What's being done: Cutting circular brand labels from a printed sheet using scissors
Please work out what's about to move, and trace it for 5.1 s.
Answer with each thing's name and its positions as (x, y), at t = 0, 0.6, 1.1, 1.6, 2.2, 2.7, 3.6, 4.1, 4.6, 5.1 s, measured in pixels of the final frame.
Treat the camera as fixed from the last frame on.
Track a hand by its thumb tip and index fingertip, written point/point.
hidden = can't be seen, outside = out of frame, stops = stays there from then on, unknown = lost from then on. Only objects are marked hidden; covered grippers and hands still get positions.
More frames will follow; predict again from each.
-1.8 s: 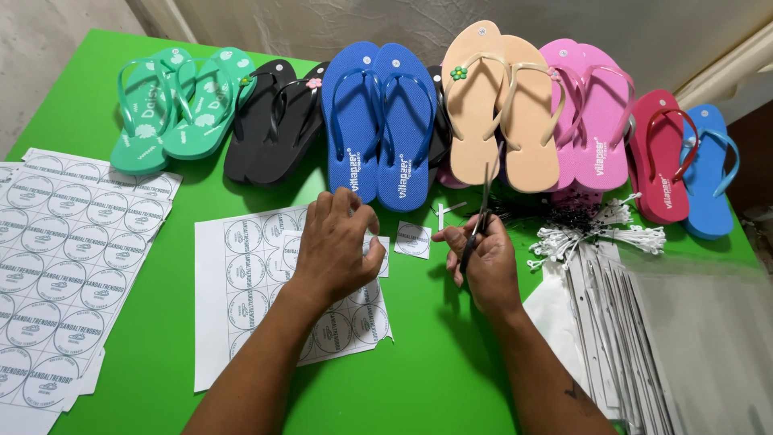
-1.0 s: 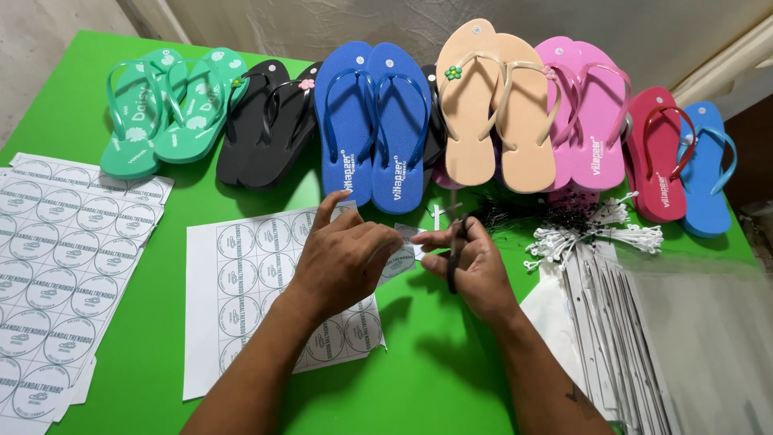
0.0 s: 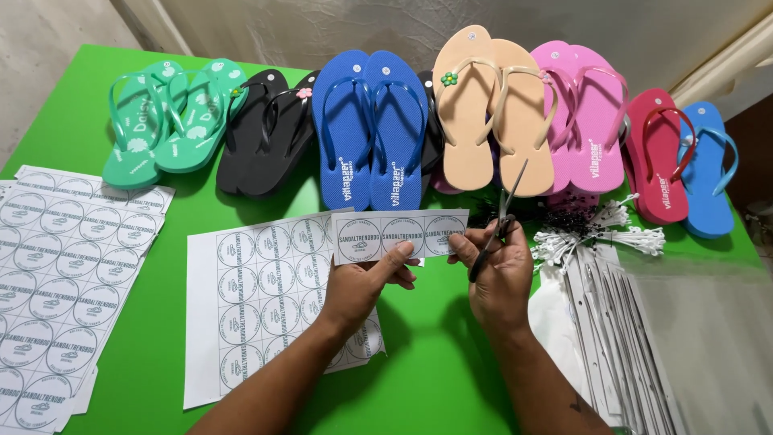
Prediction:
black-handled scissors: (500, 222) (457, 234) (403, 272) (402, 271) (400, 268) (400, 267) (398, 265) stops
paper strip of printed labels: (400, 236) (352, 210) (354, 215) (357, 218) (360, 220) (360, 221) (357, 218) stops
left hand: (405, 250)/(406, 256) (364, 223)/(374, 237) (374, 229)/(370, 274) (376, 228)/(389, 229) (380, 231)/(390, 232) (379, 230)/(390, 227) (375, 226)/(388, 227) (374, 225)/(388, 227) (371, 224)/(382, 225) (369, 221)/(384, 228)
right hand: (458, 236)/(487, 232) (442, 259)/(416, 272) (401, 316)/(398, 335) (395, 310)/(406, 334) (393, 309)/(406, 332) (391, 311)/(406, 331) (387, 310)/(412, 325) stops

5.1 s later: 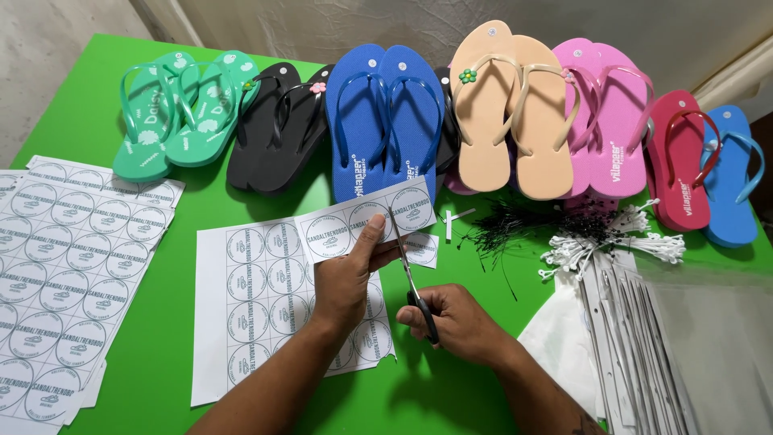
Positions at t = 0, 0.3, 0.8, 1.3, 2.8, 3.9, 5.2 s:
black-handled scissors: (406, 267) (408, 267) (409, 266) (409, 265) (414, 263) (417, 262) (540, 237)
paper strip of printed labels: (366, 219) (365, 222) (368, 224) (369, 223) (378, 227) (385, 231) (336, 231)
left hand: (384, 221)/(398, 227) (388, 223)/(398, 229) (391, 224)/(401, 230) (391, 222)/(403, 231) (395, 227)/(407, 238) (401, 233)/(412, 243) (359, 215)/(382, 237)
right hand: (396, 314)/(420, 332) (398, 313)/(422, 330) (397, 312)/(422, 329) (398, 312)/(422, 329) (400, 309)/(426, 326) (402, 305)/(423, 323) (472, 236)/(496, 231)

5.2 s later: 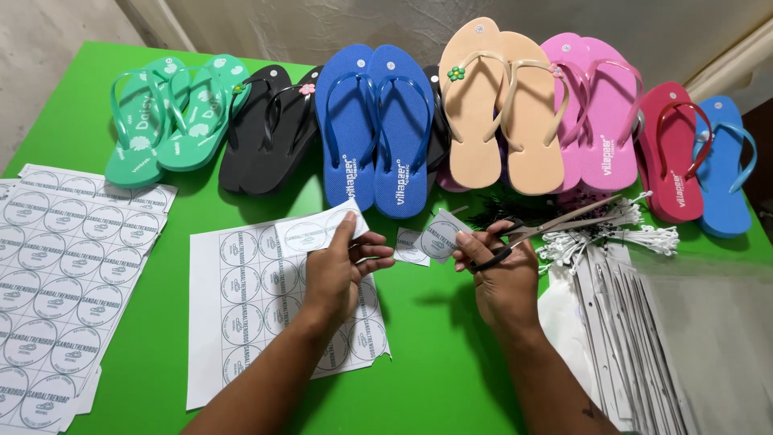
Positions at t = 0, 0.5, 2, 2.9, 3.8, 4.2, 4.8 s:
black-handled scissors: (531, 232) (520, 232) (493, 232) (403, 269) stops
paper strip of printed labels: (321, 231) (294, 249) stops
single square paper label: (443, 234) (421, 237) (408, 243) (368, 213) stops
left hand: (350, 215)/(375, 236) (422, 253)/(409, 257) (413, 253)/(408, 259) (373, 222)/(372, 220) (374, 222)/(370, 225) (373, 222)/(364, 229) (371, 221)/(360, 230)
right hand: (464, 233)/(488, 228) (446, 244)/(470, 241) (435, 252)/(461, 241) (401, 313)/(409, 342) (399, 308)/(410, 340) stops

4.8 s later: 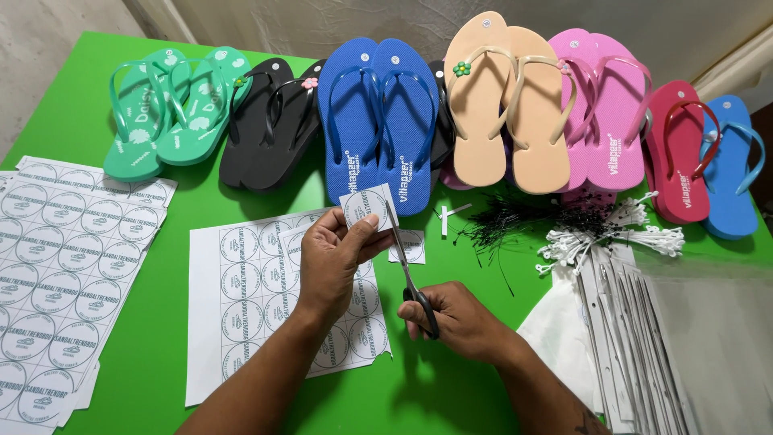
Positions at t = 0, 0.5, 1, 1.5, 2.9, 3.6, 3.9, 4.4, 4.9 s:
single square paper label: (367, 210) (364, 213) (361, 217) (364, 219) (367, 222) (363, 224) (366, 228) stops
left hand: (373, 218)/(363, 227) (370, 210)/(371, 209) (369, 213)/(372, 213) (372, 215)/(373, 218) (375, 218)/(380, 215) (371, 215)/(375, 215) (374, 218)/(378, 220) stops

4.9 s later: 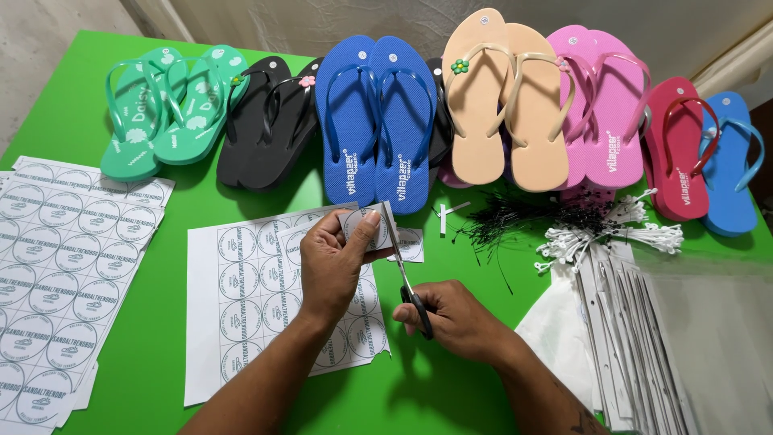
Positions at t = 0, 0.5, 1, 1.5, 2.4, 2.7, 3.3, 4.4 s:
black-handled scissors: (400, 263) (400, 264) (400, 261) (450, 237) (505, 228) (475, 235) (527, 225) (473, 220)
single square paper label: (365, 228) (365, 227) (362, 226) (385, 240) (404, 244) (403, 244) (418, 252) (420, 246)
left hand: (374, 217)/(379, 222) (375, 218)/(378, 223) (369, 215)/(372, 219) (403, 224)/(399, 227) (404, 274)/(399, 276) (403, 285)/(394, 284) (403, 242)/(413, 246) (374, 257)/(390, 239)
right hand: (392, 310)/(412, 334) (392, 310)/(412, 334) (392, 307)/(414, 334) (428, 251)/(425, 296) (440, 246)/(451, 241) (421, 263)/(427, 251) (471, 229)/(475, 230) (437, 244)/(471, 235)

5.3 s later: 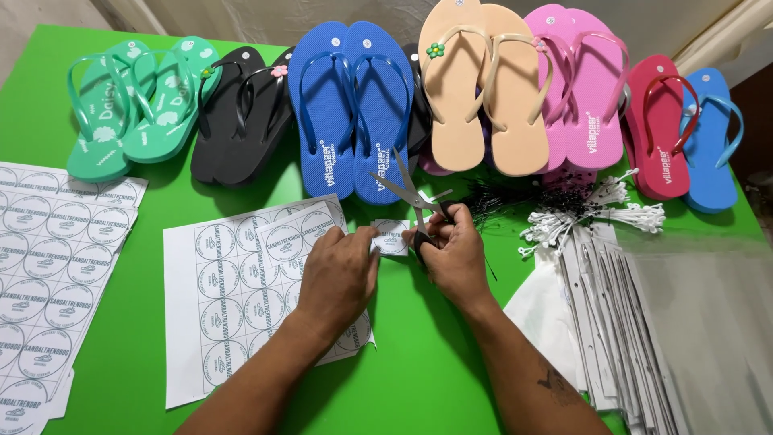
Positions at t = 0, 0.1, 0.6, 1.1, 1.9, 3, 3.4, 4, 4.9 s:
black-handled scissors: (419, 203) (419, 203) (427, 201) (424, 201) (441, 199) (419, 217) (469, 202) (467, 198) (392, 260)
paper strip of printed labels: (298, 236) (298, 236) (298, 236) (298, 236) (299, 236) (363, 265) (391, 232) (396, 225) (313, 170)
left hand: (373, 252)/(376, 239) (375, 254)/(376, 239) (377, 255)/(377, 244) (378, 254)/(378, 248) (322, 244)/(288, 202) (383, 286)/(379, 241) (375, 228)/(365, 208) (384, 232)/(383, 233) (303, 188)/(311, 184)
right hand: (411, 235)/(433, 222) (407, 233)/(432, 221) (414, 229)/(441, 220) (413, 233)/(435, 224) (415, 225)/(446, 218) (393, 254)/(420, 235) (431, 223)/(459, 215) (435, 222)/(462, 214) (377, 302)/(385, 304)

